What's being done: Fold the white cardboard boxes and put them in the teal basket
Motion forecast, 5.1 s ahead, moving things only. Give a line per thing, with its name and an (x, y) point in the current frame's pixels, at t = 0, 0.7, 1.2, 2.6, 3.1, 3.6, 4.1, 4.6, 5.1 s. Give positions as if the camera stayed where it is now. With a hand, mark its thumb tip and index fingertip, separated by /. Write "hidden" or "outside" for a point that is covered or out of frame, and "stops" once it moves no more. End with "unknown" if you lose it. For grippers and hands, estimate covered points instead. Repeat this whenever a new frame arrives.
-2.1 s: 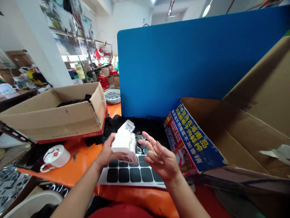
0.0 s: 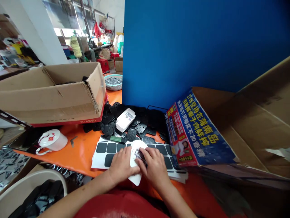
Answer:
stack of flat white boxes: (137, 160) (138, 161) (139, 154) hidden hidden (141, 152) stops
single white printed box: hidden (157, 185) (156, 190) hidden hidden (155, 174) (150, 189) (148, 196) (149, 191)
left hand: (138, 166)/(134, 150) (139, 164)/(136, 156) (141, 184)/(153, 168) unknown
right hand: (139, 158)/(139, 149) (156, 152)/(154, 147) (163, 196)/(163, 182) unknown

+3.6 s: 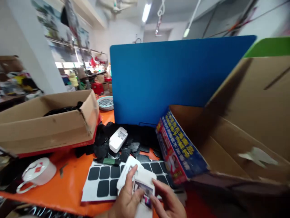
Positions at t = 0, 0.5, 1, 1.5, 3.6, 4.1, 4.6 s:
single white printed box: (144, 194) (140, 213) outside (139, 215) hidden hidden (141, 217)
left hand: (140, 185)/(136, 164) (138, 191)/(137, 196) (141, 191)/(139, 195) (142, 189)/(138, 188) unknown

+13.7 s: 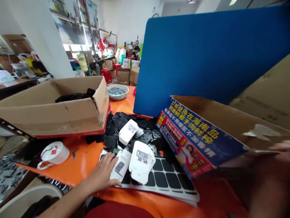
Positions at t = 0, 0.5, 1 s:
single white printed box: (120, 167) (122, 165) (129, 170)
left hand: (120, 185)/(119, 158) (123, 179)/(119, 158) (130, 170)/(134, 164)

